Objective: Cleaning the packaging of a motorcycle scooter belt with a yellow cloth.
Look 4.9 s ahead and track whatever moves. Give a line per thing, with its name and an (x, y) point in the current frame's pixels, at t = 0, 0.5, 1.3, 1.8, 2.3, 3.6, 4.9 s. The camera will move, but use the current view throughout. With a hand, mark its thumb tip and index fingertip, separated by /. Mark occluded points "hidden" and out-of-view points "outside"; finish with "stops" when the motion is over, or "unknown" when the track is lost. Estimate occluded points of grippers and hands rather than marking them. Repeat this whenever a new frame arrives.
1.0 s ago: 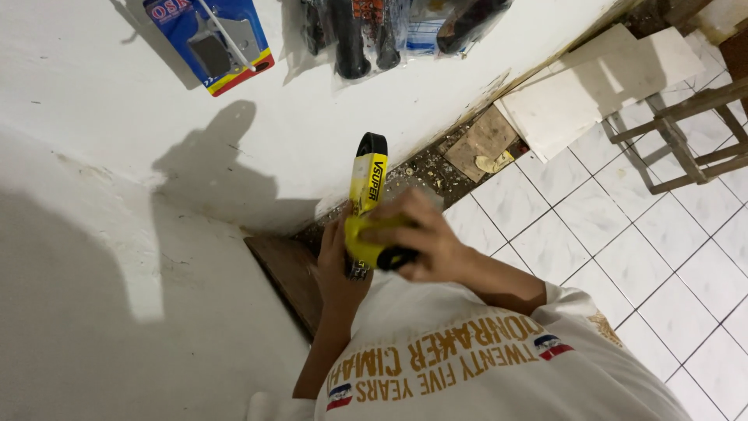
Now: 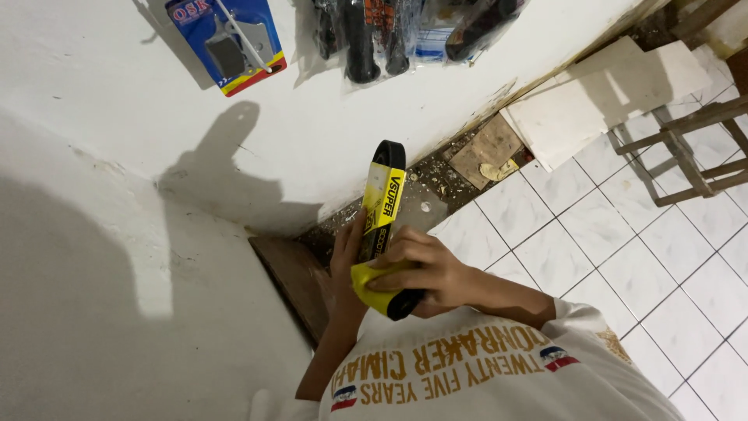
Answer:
scooter belt in yellow and black sleeve: (381, 214) (387, 219) (384, 215) (392, 231) (389, 221) (367, 221) (384, 224)
yellow and black cloth: (383, 289) (403, 254) (397, 255) (444, 204) (403, 235) (436, 207) (429, 197)
left hand: (374, 245)/(360, 211) (384, 253)/(367, 215) (379, 255)/(364, 212) (394, 256)/(378, 221) (407, 286)/(403, 275) (387, 271)/(385, 239) (398, 276)/(396, 265)
right hand: (397, 309)/(377, 279) (415, 295)/(391, 258) (412, 287)/(391, 253) (447, 244)/(440, 214) (405, 257)/(396, 234) (434, 224)/(434, 192) (420, 236)/(419, 196)

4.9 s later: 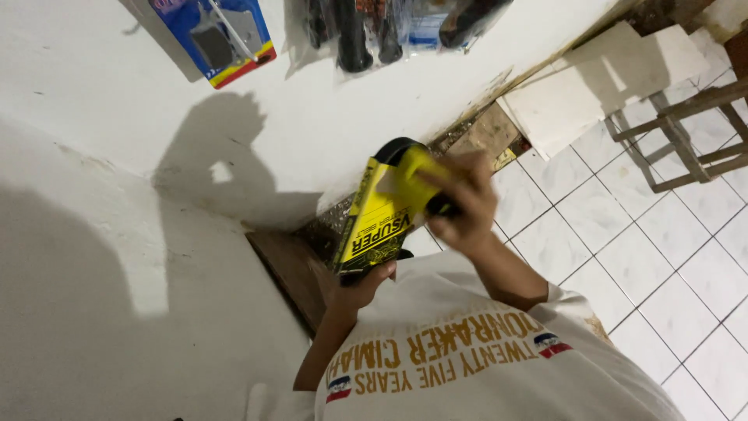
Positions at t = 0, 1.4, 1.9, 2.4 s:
yellow and black cloth: (422, 182) (428, 183) (417, 172) (395, 197)
left hand: (393, 263)/(391, 252) (311, 283)/(349, 219) (324, 277)/(359, 221) (339, 284)/(366, 234)
right hand: (413, 222)/(412, 181) (420, 191)/(428, 163) (416, 199)/(413, 168) (402, 226)/(397, 193)

